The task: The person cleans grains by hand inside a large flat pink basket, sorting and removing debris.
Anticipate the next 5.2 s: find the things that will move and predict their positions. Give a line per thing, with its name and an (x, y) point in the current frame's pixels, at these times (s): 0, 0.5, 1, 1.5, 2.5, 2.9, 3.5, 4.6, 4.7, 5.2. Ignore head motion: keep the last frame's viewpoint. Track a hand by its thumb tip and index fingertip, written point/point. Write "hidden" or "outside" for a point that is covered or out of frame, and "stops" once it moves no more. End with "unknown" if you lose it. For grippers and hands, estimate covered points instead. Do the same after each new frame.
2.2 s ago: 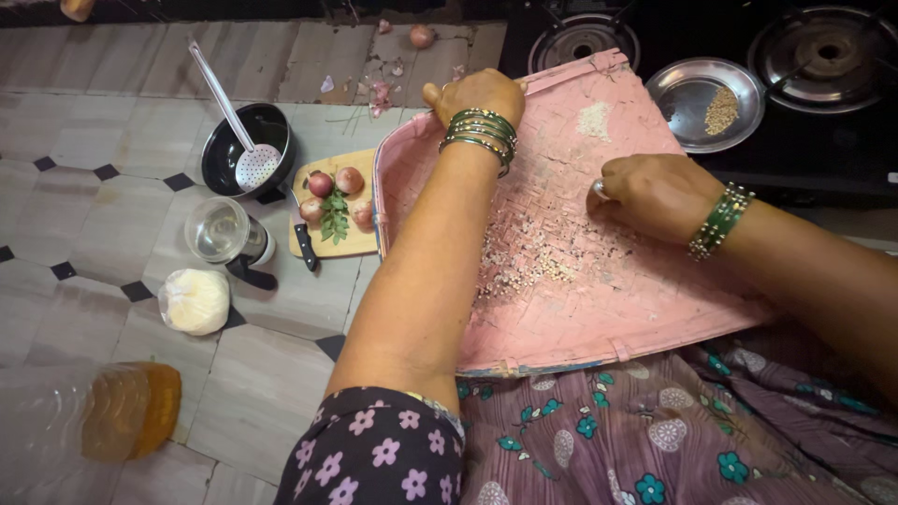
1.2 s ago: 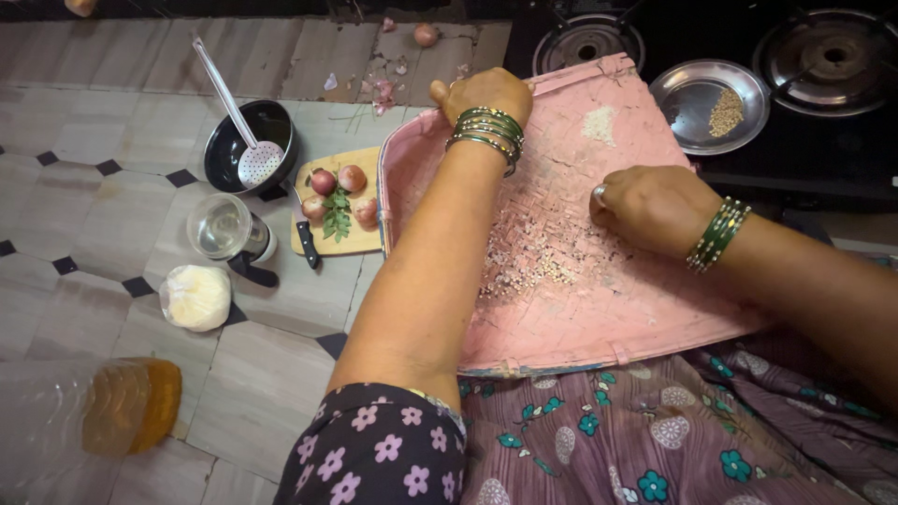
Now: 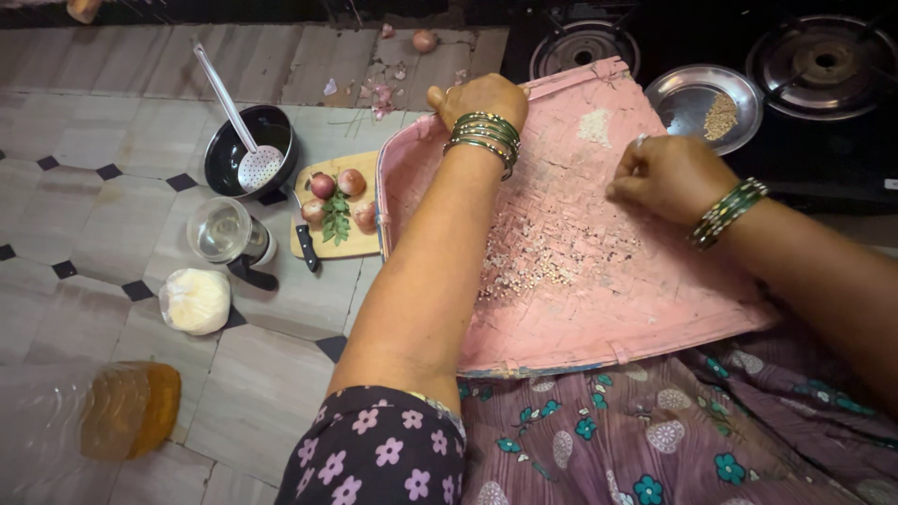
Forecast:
right hand: (611, 191)/(625, 185) (615, 216)/(624, 212) (621, 194)/(622, 185) (598, 214)/(620, 215) (624, 202)/(630, 195) (615, 205)/(623, 204) (646, 159)/(667, 184) (614, 264)/(622, 254) (619, 257)/(628, 252) (643, 196)/(669, 209)

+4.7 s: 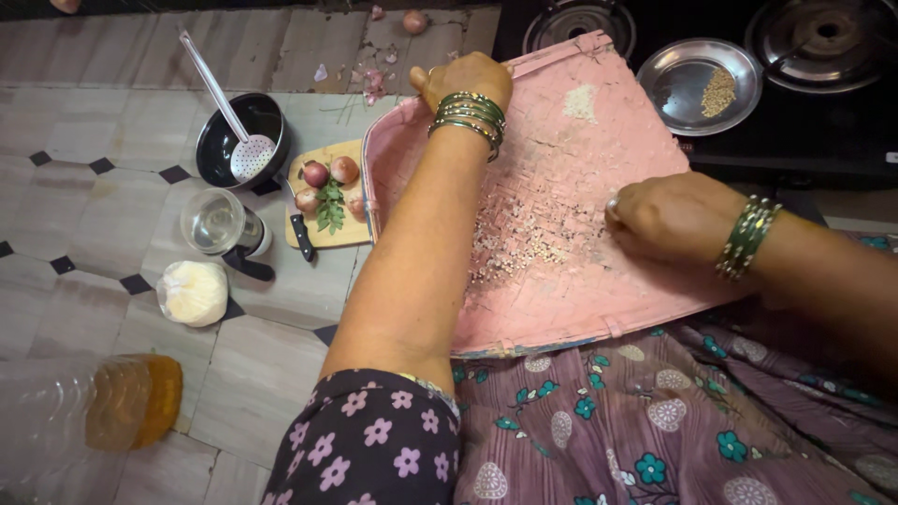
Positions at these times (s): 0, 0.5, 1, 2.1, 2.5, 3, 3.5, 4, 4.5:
right hand: (617, 236)/(626, 231) (640, 173)/(667, 185) (658, 161)/(660, 175) (660, 77)/(664, 82) (643, 83)/(649, 82) (664, 66)/(663, 63) (637, 205)/(643, 194) (640, 224)/(632, 208) (639, 180)/(648, 178)

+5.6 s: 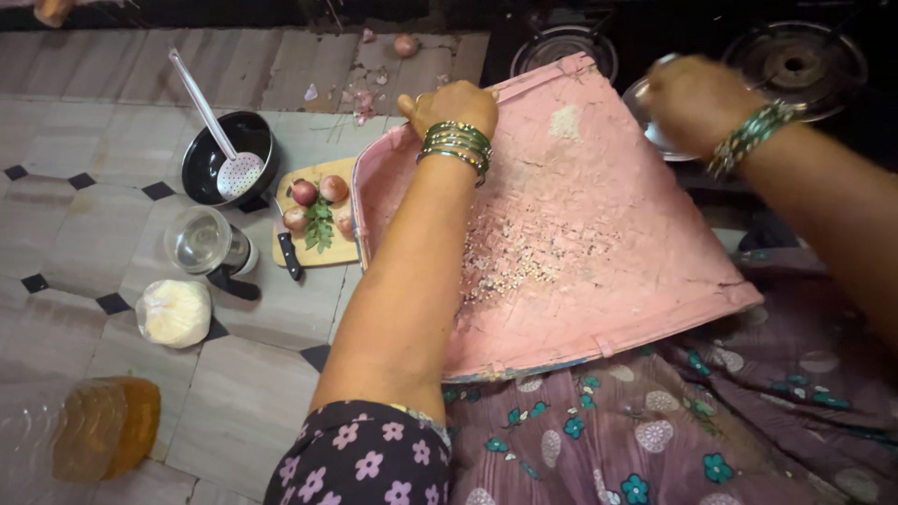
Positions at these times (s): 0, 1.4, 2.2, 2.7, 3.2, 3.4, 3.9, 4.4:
right hand: (655, 97)/(658, 102) (676, 138)/(679, 130) (684, 105)/(687, 91) (620, 236)/(624, 227) (618, 206)/(618, 194) (611, 232)/(612, 221) (598, 238)/(609, 234) (617, 222)/(629, 210)

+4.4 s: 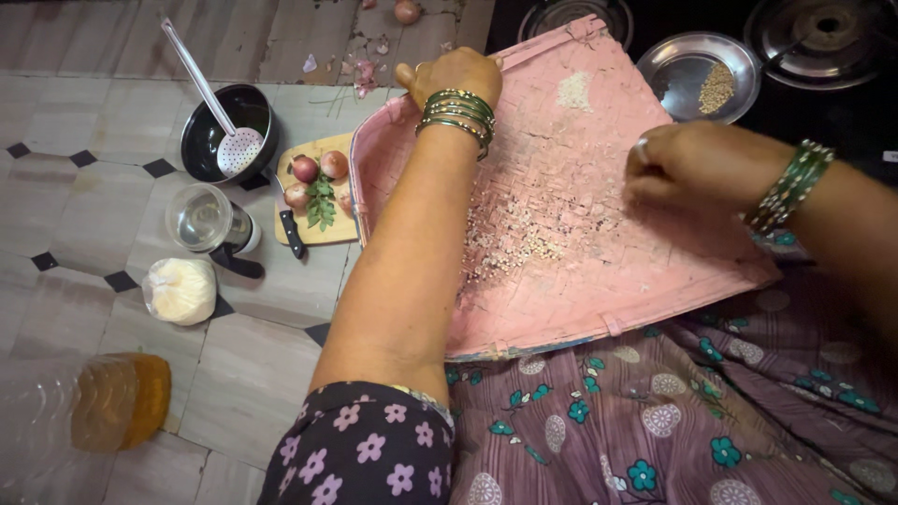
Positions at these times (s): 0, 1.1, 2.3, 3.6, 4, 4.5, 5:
right hand: (626, 197)/(640, 185) (685, 60)/(699, 73) (626, 186)/(624, 163) (580, 186)/(607, 91) (574, 177)/(595, 90) (574, 175)/(593, 90) (627, 200)/(647, 82)

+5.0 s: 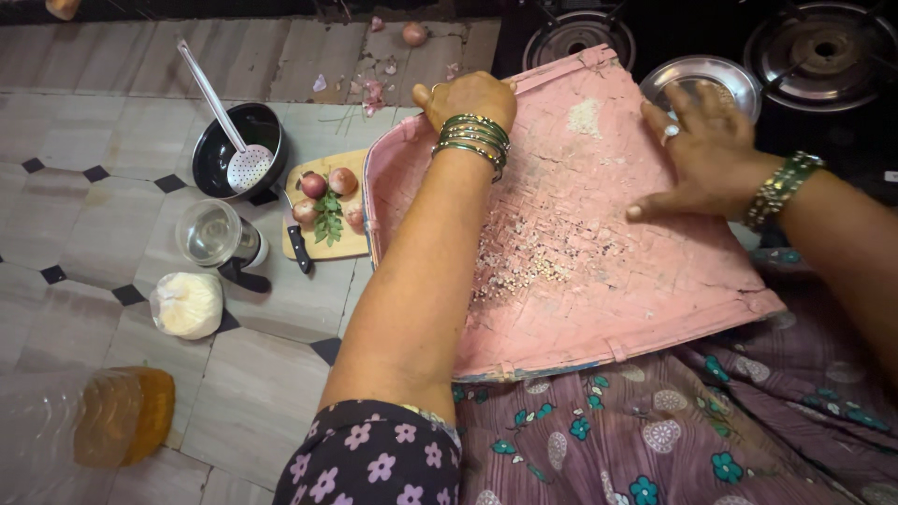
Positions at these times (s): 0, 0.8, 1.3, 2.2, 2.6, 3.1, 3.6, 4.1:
right hand: (629, 217)/(647, 103) (592, 160)/(623, 61) (635, 177)/(655, 65) (580, 170)/(610, 67) (563, 160)/(602, 58) (577, 146)/(596, 71) (573, 183)/(580, 180) (612, 148)/(645, 86)

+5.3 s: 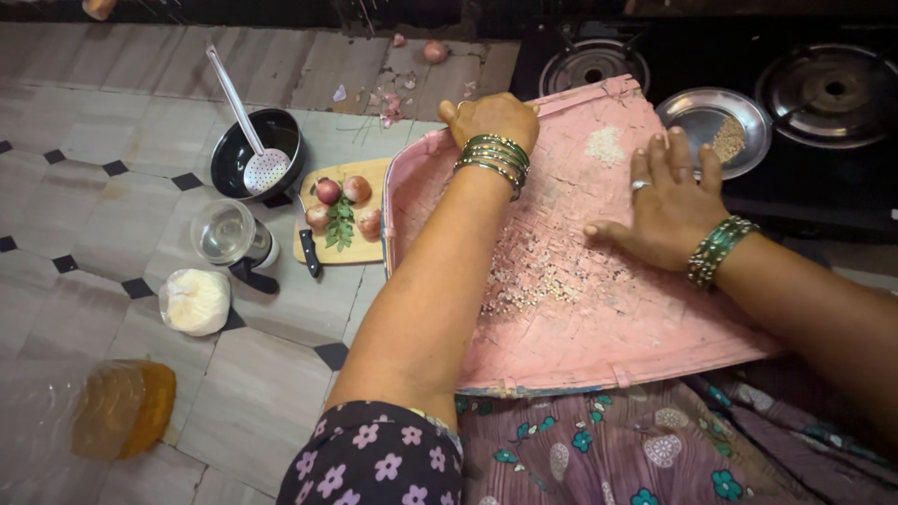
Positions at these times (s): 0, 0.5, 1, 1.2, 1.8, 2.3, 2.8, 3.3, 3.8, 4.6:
right hand: (588, 224)/(639, 142) (633, 215)/(653, 112) (607, 245)/(639, 140) (621, 231)/(656, 130) (629, 203)/(663, 126) (622, 231)/(617, 218) (613, 236)/(618, 232) (641, 181)/(654, 191) (616, 229)/(619, 221) (621, 229)/(626, 231)

